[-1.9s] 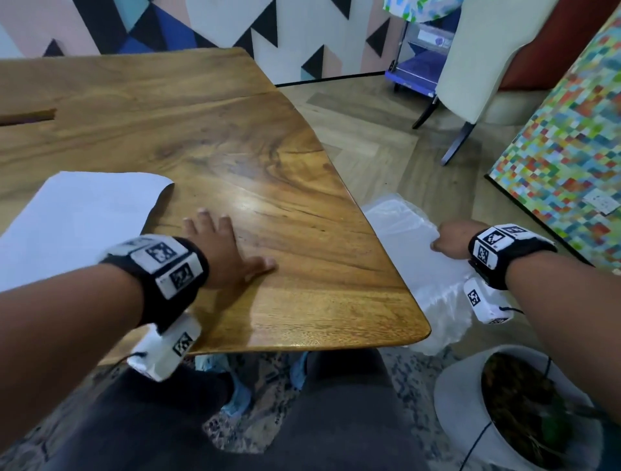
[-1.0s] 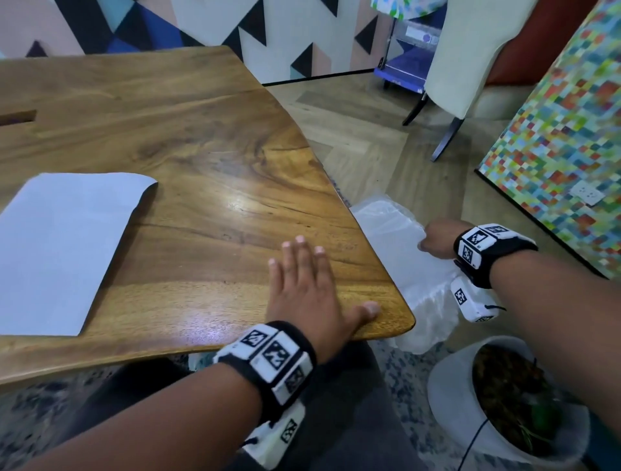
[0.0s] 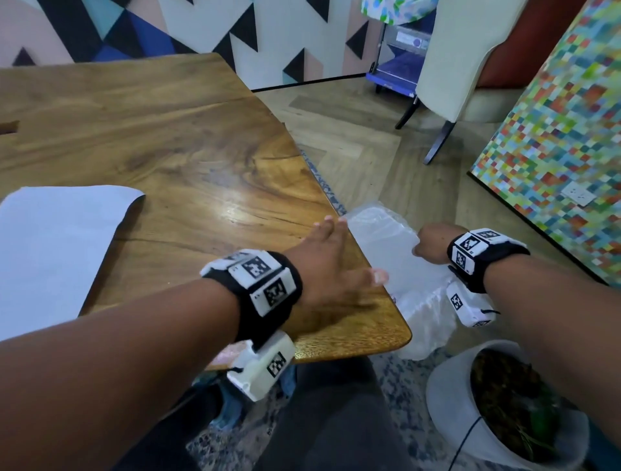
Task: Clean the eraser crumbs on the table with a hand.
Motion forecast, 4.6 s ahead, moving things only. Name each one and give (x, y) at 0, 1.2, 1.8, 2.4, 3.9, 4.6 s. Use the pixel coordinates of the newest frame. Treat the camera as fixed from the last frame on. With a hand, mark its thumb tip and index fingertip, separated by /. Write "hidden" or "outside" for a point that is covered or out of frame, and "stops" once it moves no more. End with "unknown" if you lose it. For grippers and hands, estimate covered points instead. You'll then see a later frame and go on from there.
left hand: (381, 274)/(339, 216) (379, 294)/(327, 233) (301, 283)/(248, 235) (410, 292)/(361, 226) (353, 255)/(312, 205) (403, 300)/(348, 234)

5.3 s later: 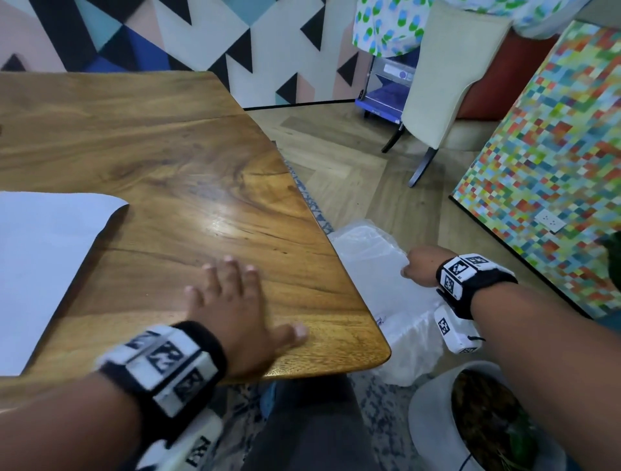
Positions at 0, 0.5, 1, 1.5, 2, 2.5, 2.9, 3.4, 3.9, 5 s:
left hand: (308, 321)/(251, 260) (390, 323)/(352, 254) (340, 368)/(291, 291) (236, 254)/(192, 217) (278, 315)/(226, 262) (254, 250)/(217, 218) (373, 297)/(359, 251) (311, 263)/(279, 221) (270, 258)/(226, 224) (231, 323)/(174, 279)

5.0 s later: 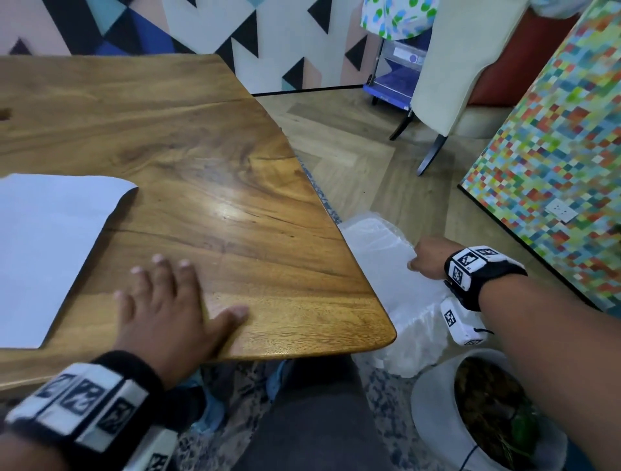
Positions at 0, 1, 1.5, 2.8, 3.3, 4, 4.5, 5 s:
left hand: (240, 303)/(184, 260) (293, 306)/(242, 252) (239, 214)/(207, 193) (247, 238)/(209, 208) (396, 302)/(352, 242) (276, 281)/(222, 239) (453, 356)/(413, 285) (347, 228)/(303, 197)

